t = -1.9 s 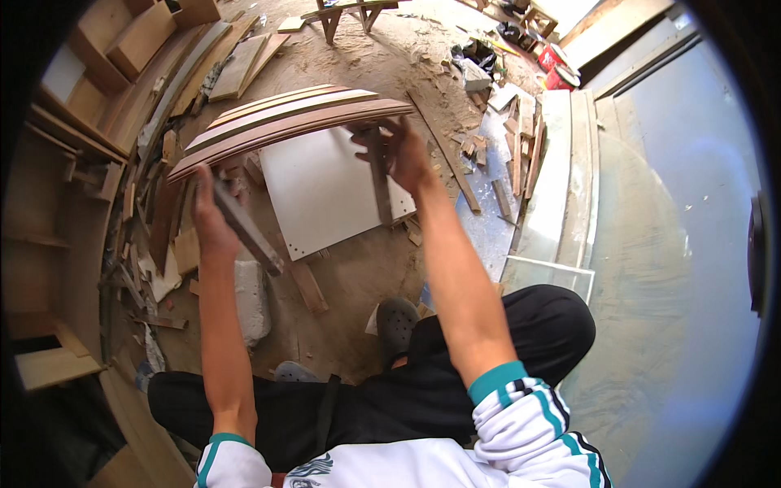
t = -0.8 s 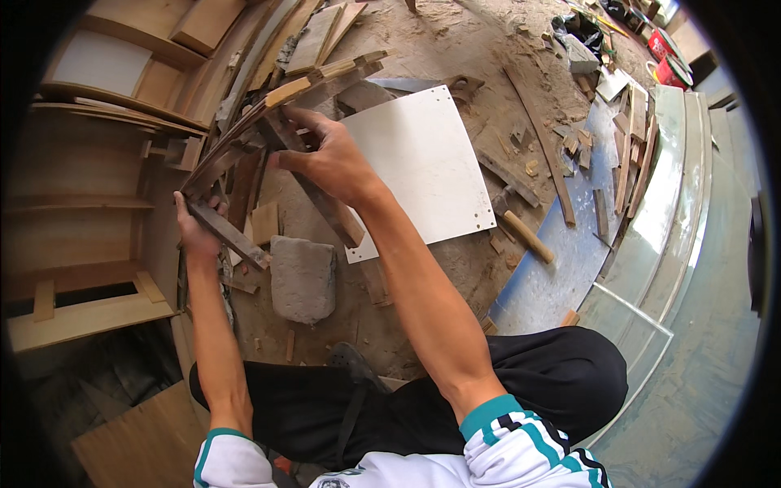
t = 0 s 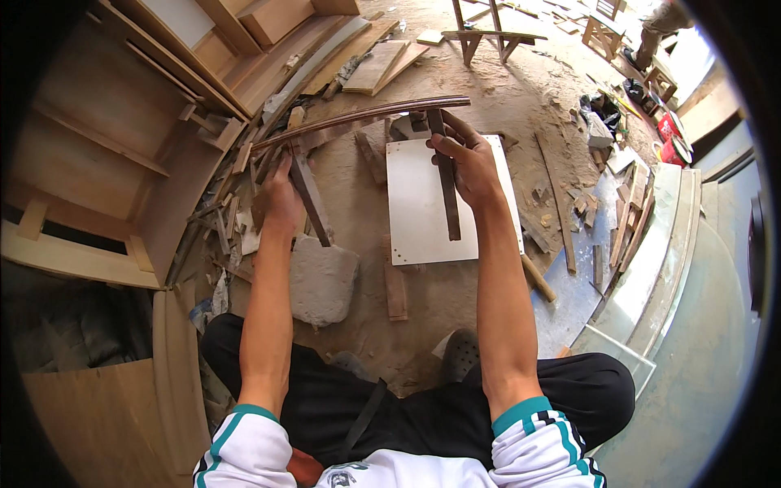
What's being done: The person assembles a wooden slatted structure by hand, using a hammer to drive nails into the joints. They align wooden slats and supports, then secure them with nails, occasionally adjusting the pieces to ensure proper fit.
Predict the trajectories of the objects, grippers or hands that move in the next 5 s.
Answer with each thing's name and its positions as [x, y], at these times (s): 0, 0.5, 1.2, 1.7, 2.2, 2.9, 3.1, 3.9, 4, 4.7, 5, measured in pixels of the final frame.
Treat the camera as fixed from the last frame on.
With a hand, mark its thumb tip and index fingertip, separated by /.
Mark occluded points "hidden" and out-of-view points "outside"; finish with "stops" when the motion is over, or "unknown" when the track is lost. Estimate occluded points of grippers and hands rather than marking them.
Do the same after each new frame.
wooden slatted frame with legs: [360, 117] [377, 117] [411, 136] [411, 139] [413, 142] [409, 141] [409, 140] [400, 137] stops
left hand: [286, 153]/[299, 153] [301, 146]/[305, 140] [363, 176]/[368, 169] [372, 182]/[379, 173] [381, 184]/[381, 177] [386, 183]/[388, 173] [387, 183]/[388, 173] [352, 174]/[359, 162] [351, 175]/[358, 162] [351, 173]/[349, 162] [353, 180]/[350, 166]
right hand: [433, 140]/[437, 114] [454, 150]/[457, 124] [509, 163]/[502, 146] [522, 170]/[514, 153] [530, 173]/[519, 170] [538, 174]/[522, 178] [539, 174]/[521, 181] [507, 176]/[499, 182] [505, 176]/[498, 182] [502, 176]/[496, 174] [503, 176]/[498, 174]

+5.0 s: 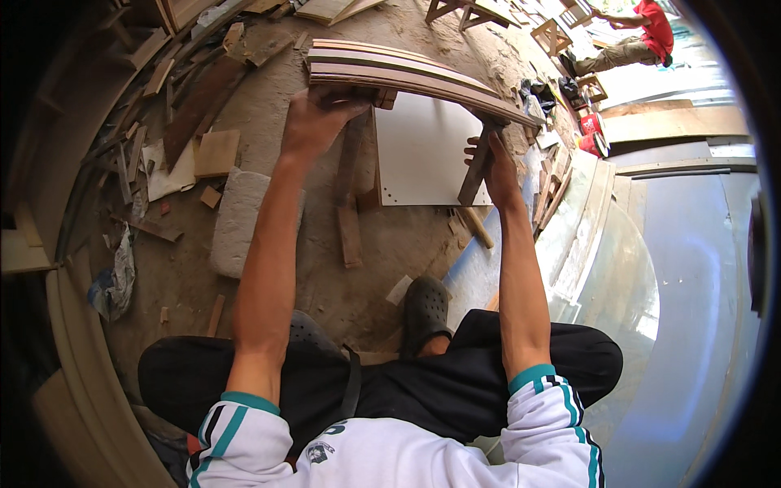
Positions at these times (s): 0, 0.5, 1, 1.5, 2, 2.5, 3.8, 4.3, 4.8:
wooden slatted frame with legs: [417, 67] [421, 67] [395, 71] [397, 71] [411, 71] [430, 66] [434, 62] [437, 65] [448, 66]
left hand: [368, 102]/[361, 86] [367, 103]/[360, 84] [324, 127]/[317, 108] [330, 118]/[323, 99] [356, 108]/[352, 96] [421, 90]/[414, 78] [460, 98]/[452, 91] [455, 99]/[449, 85] [410, 76]/[401, 64]
right hand: [492, 133]/[479, 130] [493, 132]/[477, 129] [482, 135]/[463, 140] [489, 138]/[465, 140] [510, 136]/[484, 141] [534, 123]/[509, 129] [548, 133]/[523, 132] [545, 134]/[520, 134] [528, 128]/[502, 128]

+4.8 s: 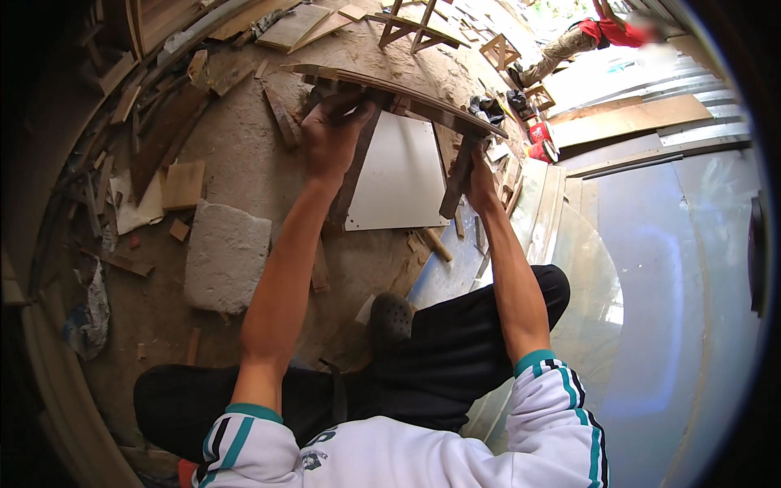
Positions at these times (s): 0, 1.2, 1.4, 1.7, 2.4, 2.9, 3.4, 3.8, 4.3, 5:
wooden slatted frame with legs: [403, 94] [375, 101] [373, 100] [384, 98] [378, 102] [379, 129] [370, 138] [370, 140] [366, 139] [380, 149]
left hand: [369, 108]/[361, 96] [303, 84]/[301, 135] [291, 94]/[293, 121] [291, 94]/[291, 108] [262, 120]/[270, 133] [279, 205]/[294, 204] [279, 231]/[292, 224] [277, 235]/[290, 236] [282, 234]/[300, 236] [307, 247]/[309, 263]
right hand: [478, 146]/[454, 147] [448, 155]/[423, 160] [455, 151]/[419, 159] [491, 134]/[427, 140] [472, 147]/[445, 145] [463, 206]/[442, 197] [450, 218]/[431, 206] [447, 222]/[436, 206] [438, 193]/[436, 213] [445, 212]/[440, 230]

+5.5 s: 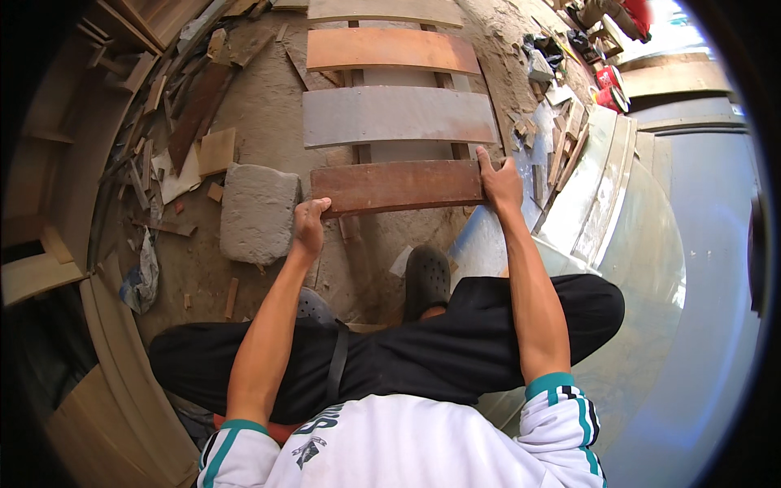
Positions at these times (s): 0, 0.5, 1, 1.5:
left hand: [322, 198]/[322, 216] [319, 196]/[331, 198] [315, 195]/[330, 193] [312, 198]/[328, 209]
right hand: [481, 149]/[499, 163] [355, 227]/[365, 210] [337, 203]/[338, 195] [339, 216]/[339, 200]

